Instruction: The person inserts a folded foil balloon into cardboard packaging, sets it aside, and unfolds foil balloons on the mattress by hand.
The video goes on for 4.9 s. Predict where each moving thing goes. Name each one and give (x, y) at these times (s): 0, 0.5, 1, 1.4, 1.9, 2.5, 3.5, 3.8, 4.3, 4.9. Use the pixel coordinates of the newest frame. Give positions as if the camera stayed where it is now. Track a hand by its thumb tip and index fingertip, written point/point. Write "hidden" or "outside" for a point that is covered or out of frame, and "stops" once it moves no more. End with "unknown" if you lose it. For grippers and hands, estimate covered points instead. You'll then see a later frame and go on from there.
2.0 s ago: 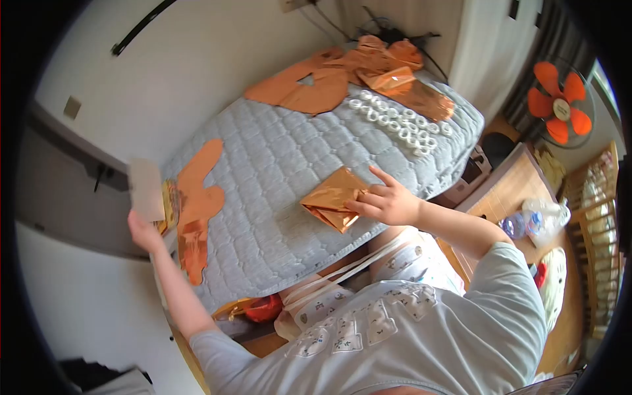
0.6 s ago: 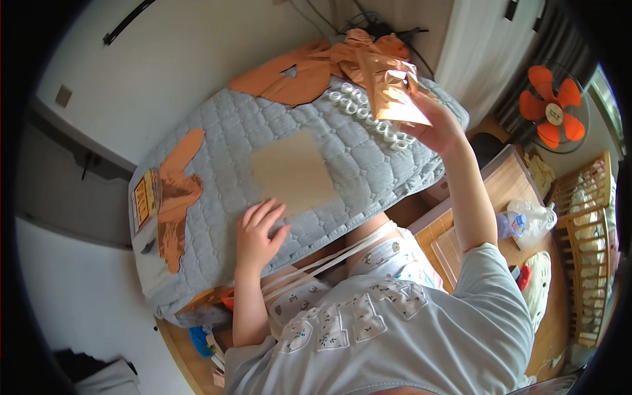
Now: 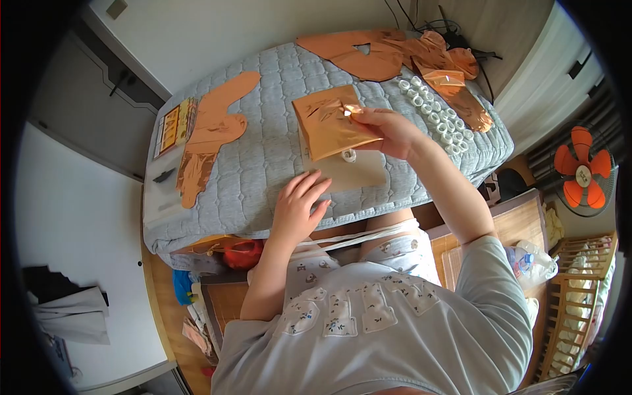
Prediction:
folded copper foil balloon: (334, 121) (343, 143) (349, 144) (350, 150) (349, 149) (351, 150) (335, 151) (337, 151) (336, 148) (339, 146)
left hand: (326, 202)/(328, 182) (326, 152)/(318, 120) (348, 154)/(347, 125) (346, 154)/(346, 129) (348, 168)/(358, 141) (348, 171)/(358, 146) (334, 168)/(329, 132) (331, 177)/(331, 137) (328, 177)/(326, 133) (310, 125)/(315, 126)
right hand: (358, 112)/(349, 116) (361, 138)/(357, 142) (360, 141)/(361, 145) (356, 153)/(353, 125) (363, 162)/(357, 123) (378, 176)/(356, 122) (336, 160)/(343, 125) (337, 163)/(344, 125) (321, 171)/(329, 127) (319, 180)/(328, 126)

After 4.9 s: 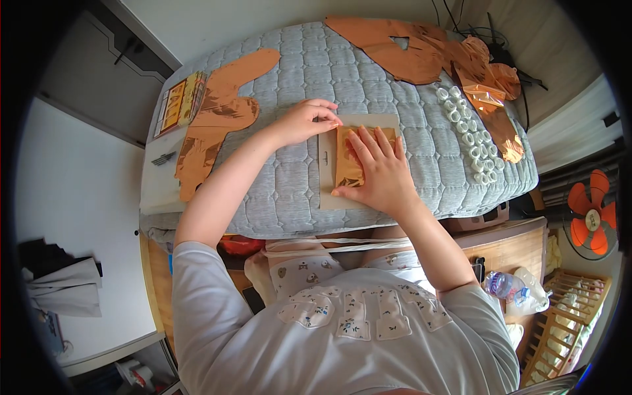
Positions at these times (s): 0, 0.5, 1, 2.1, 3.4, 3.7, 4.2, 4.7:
left hand: (333, 125)/(338, 126) (340, 129)/(335, 128) (342, 131)/(336, 127) (343, 131)/(337, 127) (353, 150)/(356, 125) (364, 175)/(360, 130) (369, 184)/(365, 136) unknown
right hand: (336, 193)/(355, 133) (336, 194)/(353, 133) (336, 193)/(354, 134) (336, 193)/(355, 134) (336, 193)/(357, 132) (356, 170)/(374, 121) unknown

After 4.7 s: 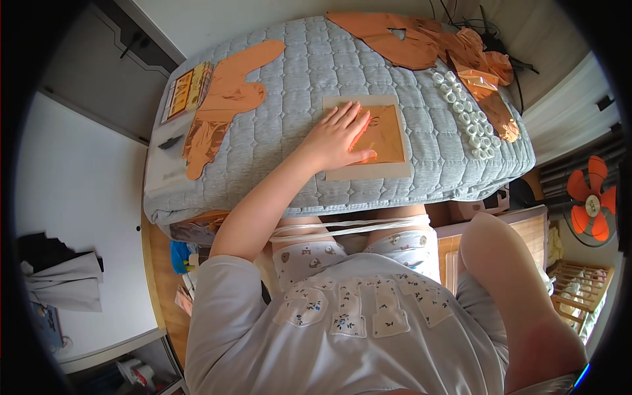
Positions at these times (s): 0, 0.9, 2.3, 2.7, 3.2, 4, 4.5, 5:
clear plastic bag with printed warning: hidden hidden (153, 171) (166, 162) (166, 159) (119, 181) (224, 132) (203, 138)

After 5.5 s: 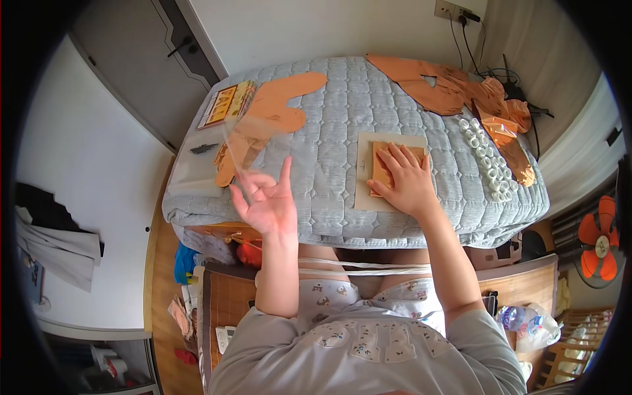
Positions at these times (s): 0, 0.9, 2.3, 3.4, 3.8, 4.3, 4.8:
folded copper foil balloon: (398, 170) (397, 171) (399, 170) (408, 154) stops
clear plastic bag with printed warning: (259, 148) (310, 176) (321, 189) (336, 172) (345, 171) (352, 162) (359, 154)
left hand: (231, 187)/(236, 170) (323, 221)/(294, 193) (369, 214)/(356, 174) (366, 172)/(350, 148) (361, 171)/(355, 150) (371, 159)/(361, 139) (375, 153)/(364, 131)

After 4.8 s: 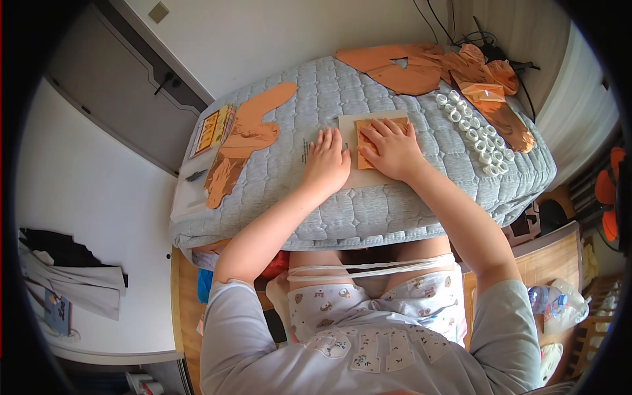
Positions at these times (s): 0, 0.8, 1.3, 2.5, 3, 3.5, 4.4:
folded copper foil balloon: (382, 143) (383, 143) (381, 142) (383, 144) (376, 144) (366, 144) (343, 147)
clear plastic bag with printed warning: (324, 155) (338, 149) (347, 148) (366, 148) (359, 150) (353, 151) (341, 153)
left hand: (347, 151)/(333, 130) (357, 144)/(353, 126) (376, 146)/(364, 121) (382, 161)/(368, 120) (376, 153)/(368, 122) (374, 152)/(367, 123) (370, 150)/(365, 122)
right hand: (361, 151)/(367, 130) (370, 144)/(368, 130) (373, 138)/(367, 114) (390, 146)/(397, 121) (385, 142)/(389, 119) (391, 162)/(388, 144) (368, 163)/(371, 154)

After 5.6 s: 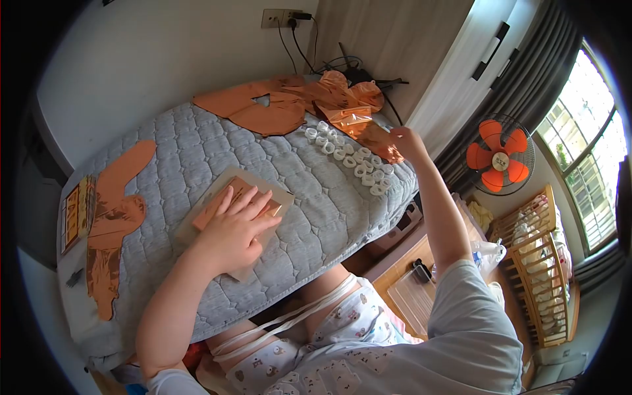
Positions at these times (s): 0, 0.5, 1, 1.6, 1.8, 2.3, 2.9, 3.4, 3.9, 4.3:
folded copper foil balloon: (237, 210) (251, 206) (255, 203) (258, 203) (258, 203) (257, 201) (257, 201) (255, 202) (245, 205) (249, 205)
cardboard backing sheet: (236, 220) (246, 208) stops
clear plastic bag with printed warning: (236, 217) (248, 207) (252, 205) (253, 205) (253, 206) (251, 204) stops
left hand: (259, 239)/(275, 219) (258, 215)/(249, 176) (268, 218)/(247, 175) (267, 216)/(247, 174) (266, 217)/(247, 175) (267, 216)/(245, 173) (266, 214)/(246, 175) (254, 203)/(246, 174) (222, 166)/(225, 154) (263, 207)/(256, 177)
right hand: (386, 138)/(387, 135) (382, 125)/(386, 126) (384, 145)/(384, 141) (321, 212)/(323, 207) (307, 208)/(310, 205) (298, 221)/(300, 206) (280, 234)/(291, 201) (257, 264)/(258, 224) (257, 267)/(257, 229) (258, 268)/(256, 230)

